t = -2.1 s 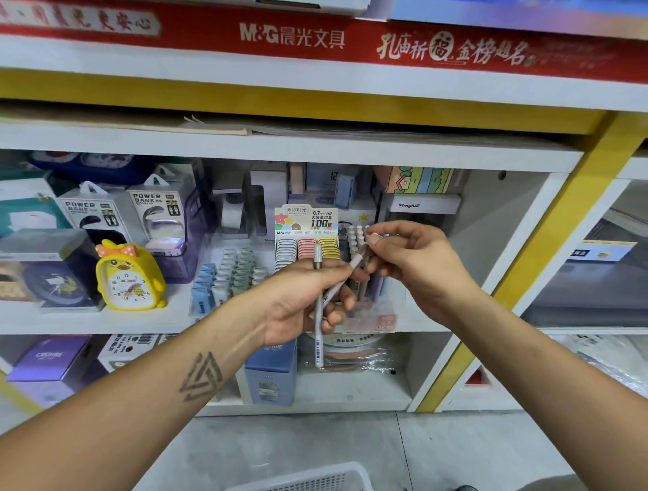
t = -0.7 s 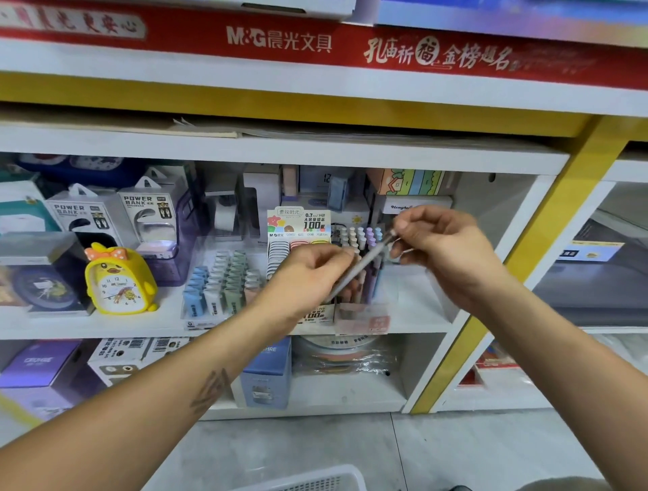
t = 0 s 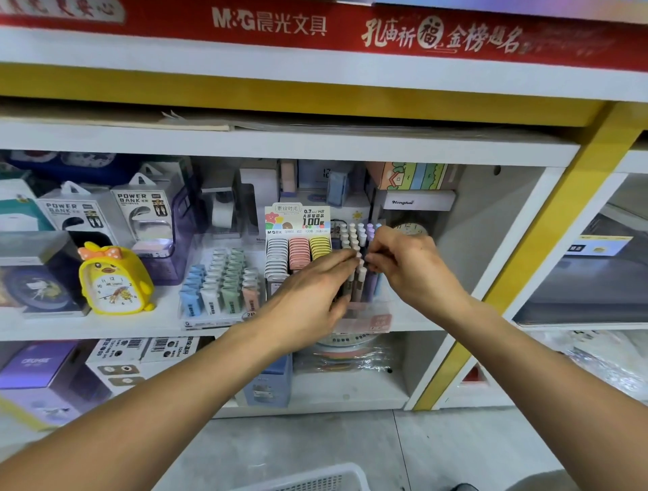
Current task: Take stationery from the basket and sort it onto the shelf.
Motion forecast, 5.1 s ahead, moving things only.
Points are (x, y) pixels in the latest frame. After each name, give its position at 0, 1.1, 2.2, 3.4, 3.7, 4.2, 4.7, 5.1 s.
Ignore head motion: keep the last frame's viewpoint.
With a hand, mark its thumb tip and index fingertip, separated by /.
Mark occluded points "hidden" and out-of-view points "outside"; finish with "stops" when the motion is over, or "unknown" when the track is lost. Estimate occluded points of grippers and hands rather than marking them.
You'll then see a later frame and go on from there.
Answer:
white eraser: hidden hidden hidden hidden outside (329, 388) (281, 272) (248, 257)
blue eraser: hidden hidden hidden hidden outside (306, 389) (212, 248) (192, 243)
blue pen: hidden hidden hidden hidden hidden (308, 353) (198, 226) (184, 219)
purple pen: hidden hidden hidden hidden hidden (282, 349) (175, 228) (157, 216)
left hand: (348, 291)/(359, 249) (274, 273)/(279, 267) outside outside outside (310, 401)/(297, 396) (222, 256)/(207, 258) (200, 250)/(187, 251)
right hand: (371, 256)/(374, 257) (314, 261)/(308, 264) outside outside outside (322, 391)/(325, 370) (289, 283)/(280, 261) (262, 252)/(247, 239)

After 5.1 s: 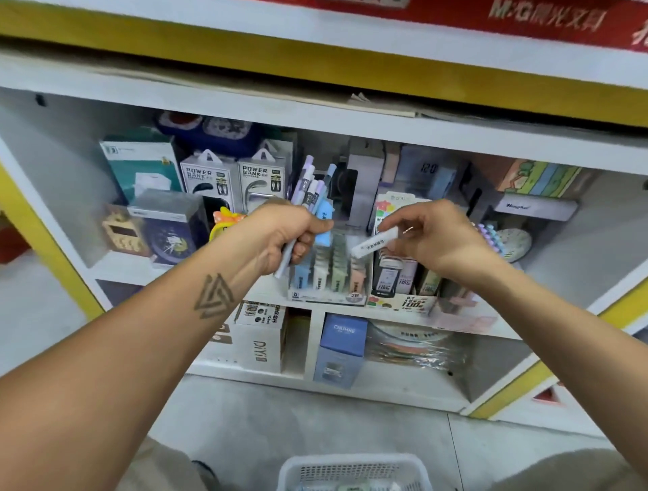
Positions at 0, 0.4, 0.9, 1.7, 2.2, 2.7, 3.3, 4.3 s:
white eraser: (375, 242) (358, 241) hidden hidden hidden hidden hidden hidden
blue eraser: (324, 222) (311, 227) (312, 232) (307, 226) (306, 222) (304, 239) hidden hidden
blue pen: (321, 197) (309, 202) (308, 207) (281, 200) (260, 194) (268, 205) (347, 219) (509, 276)
purple pen: (299, 192) (288, 196) (289, 201) (259, 200) (240, 200) (248, 202) (329, 209) (456, 238)
left hand: (330, 229)/(319, 228) (317, 236)/(308, 236) (317, 239)/(309, 240) (295, 231)/(291, 233) (272, 225)/(274, 226) (282, 235)/(279, 233) (354, 249)/(355, 251) (493, 251)/(494, 254)
right hand: (389, 238)/(377, 225) (371, 232)/(361, 229) (365, 239)/(354, 240) (318, 209)/(318, 205) (315, 214)/(312, 208) (310, 233)/(307, 229) (358, 209)/(349, 203) (523, 258)/(532, 252)

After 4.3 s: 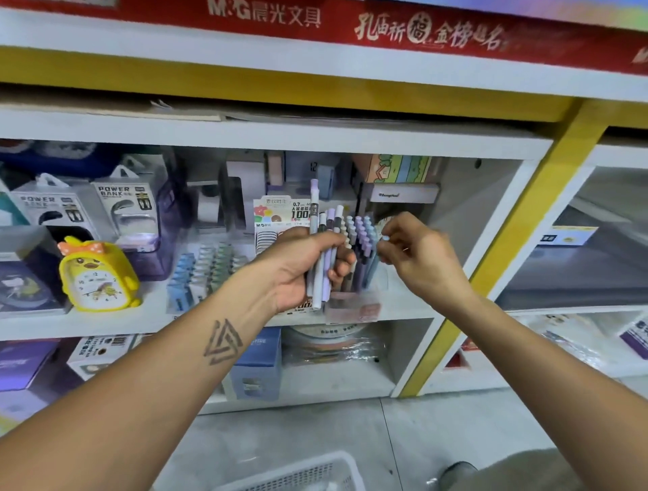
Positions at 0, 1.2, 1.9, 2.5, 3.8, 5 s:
gray pen: (318, 268) (361, 256) (358, 261) hidden hidden hidden
white pen: (326, 265) (332, 267) (307, 275) (311, 276) (351, 263) hidden
purple pen: (332, 258) (309, 260) (306, 266) (310, 269) (317, 269) (374, 255)
purple pen: (313, 235) (298, 242) (296, 246) (301, 245) (304, 244) (309, 242)
left hand: (347, 243)/(350, 244) (327, 250)/(335, 251) (324, 256)/(329, 256) (331, 255)/(337, 253) (330, 259)/(337, 258) (333, 251)/(338, 257)
right hand: (382, 244)/(387, 238) (381, 210)/(379, 204) (363, 237)/(362, 238) (356, 232)/(350, 230) (359, 242)/(364, 243) (382, 234)/(384, 228)

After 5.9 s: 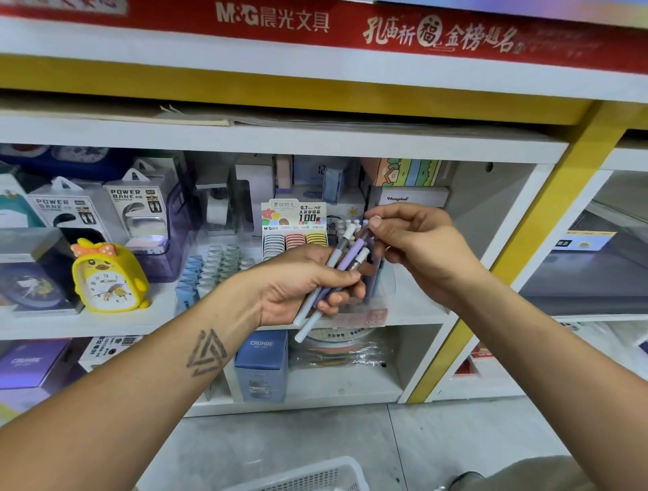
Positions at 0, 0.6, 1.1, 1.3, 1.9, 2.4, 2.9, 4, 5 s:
purple pen: (343, 267) (380, 270) (372, 283) hidden hidden hidden hidden hidden hidden
gray pen: (321, 280) (308, 268) (313, 269) (317, 274) (371, 260) (358, 277) (356, 277) hidden hidden
white pen: (330, 297) (320, 280) (324, 282) (328, 285) (299, 274) (312, 267) (321, 272) (356, 280) hidden
left hand: (357, 281)/(370, 279) (333, 269)/(346, 263) (339, 271)/(351, 264) (343, 277)/(357, 271) (329, 251)/(340, 260) (324, 252)/(345, 259) (337, 264)/(353, 260) (342, 277)/(363, 258) outside
right hand: (376, 223)/(372, 217) (387, 249)/(392, 244) (377, 268)/(380, 272) (372, 238)/(368, 242) (389, 221)/(382, 217) (370, 255)/(365, 254) (366, 255)/(364, 257) (360, 267)/(367, 265) outside

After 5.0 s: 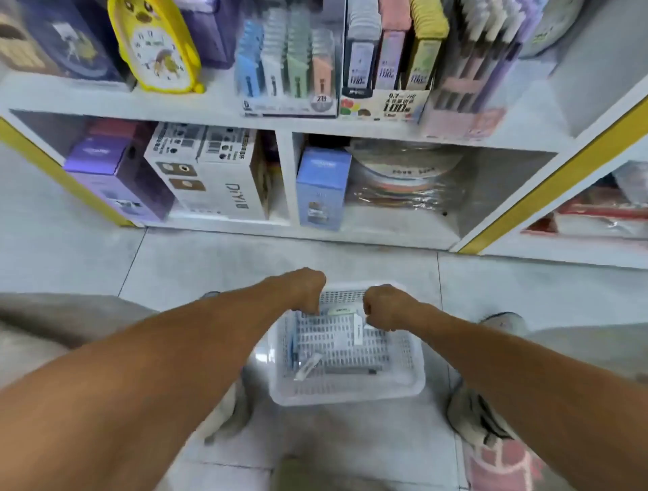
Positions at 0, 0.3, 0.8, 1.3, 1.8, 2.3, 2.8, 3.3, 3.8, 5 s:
gray pen: (349, 371) (349, 371) hidden hidden hidden (360, 342) (361, 343) (359, 344) (341, 343) (378, 290)
blue pen: (294, 344) (294, 344) (294, 344) (294, 344) (325, 330) (332, 338) (322, 346) (335, 354) (338, 321) (345, 232)
green eraser: (342, 310) (342, 310) (342, 310) (342, 310) (342, 310) (342, 310) (342, 310) (342, 310) (342, 310) (350, 281)
bunch of white and blue erasers: hidden hidden hidden hidden hidden hidden hidden hidden (331, 348) (344, 248)
left hand: (309, 311)/(304, 307) (307, 364)/(310, 359) (309, 352)/(310, 346) (304, 349)/(288, 327) (314, 340)/(306, 317) (301, 336)/(314, 317) (296, 332)/(316, 311) (306, 346)/(311, 332) (339, 332)/(341, 337) (366, 258)/(355, 261)
right hand: (377, 317)/(376, 316) (362, 364)/(360, 356) (360, 350)/(358, 346) (348, 328)/(362, 314) (349, 332)/(351, 333) (354, 333)/(358, 332) (354, 336)/(356, 334) (352, 338)/(354, 336) (333, 340)/(333, 339) (354, 275)/(355, 278)

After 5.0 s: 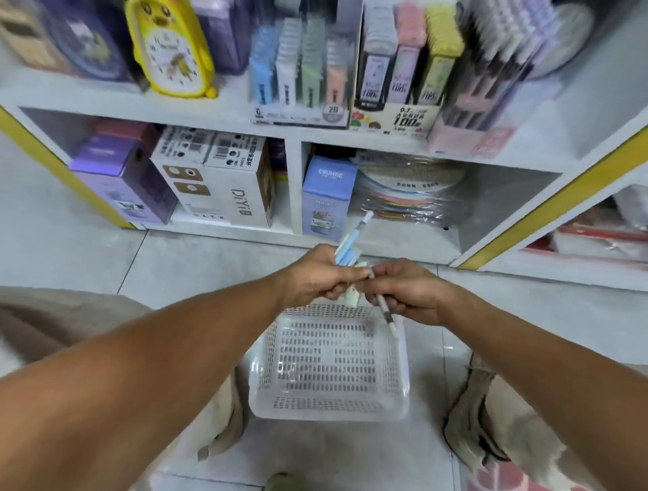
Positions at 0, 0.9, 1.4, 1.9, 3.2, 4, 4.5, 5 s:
gray pen: (382, 302) (509, 18) (629, 3) (556, 62) hidden hidden hidden hidden
blue pen: (349, 241) outside outside outside outside (557, 60) hidden hidden
green eraser: (353, 292) (408, 77) (451, 64) (461, 71) (460, 93) (470, 73) (450, 56) outside
bunch of white and blue erasers: (348, 258) outside outside (458, 9) (471, 11) outside outside outside
left hand: (370, 269)/(359, 271) (445, 33)/(431, 43) outside/(471, 31) (502, 2)/(487, 35) (529, 28)/(498, 49) (512, 10)/(494, 26) outside/(462, 1) outside
right hand: (358, 285)/(359, 289) (578, 9)/outside outside (583, 30)/(607, 6) outside (589, 23)/(578, 11) outside outside

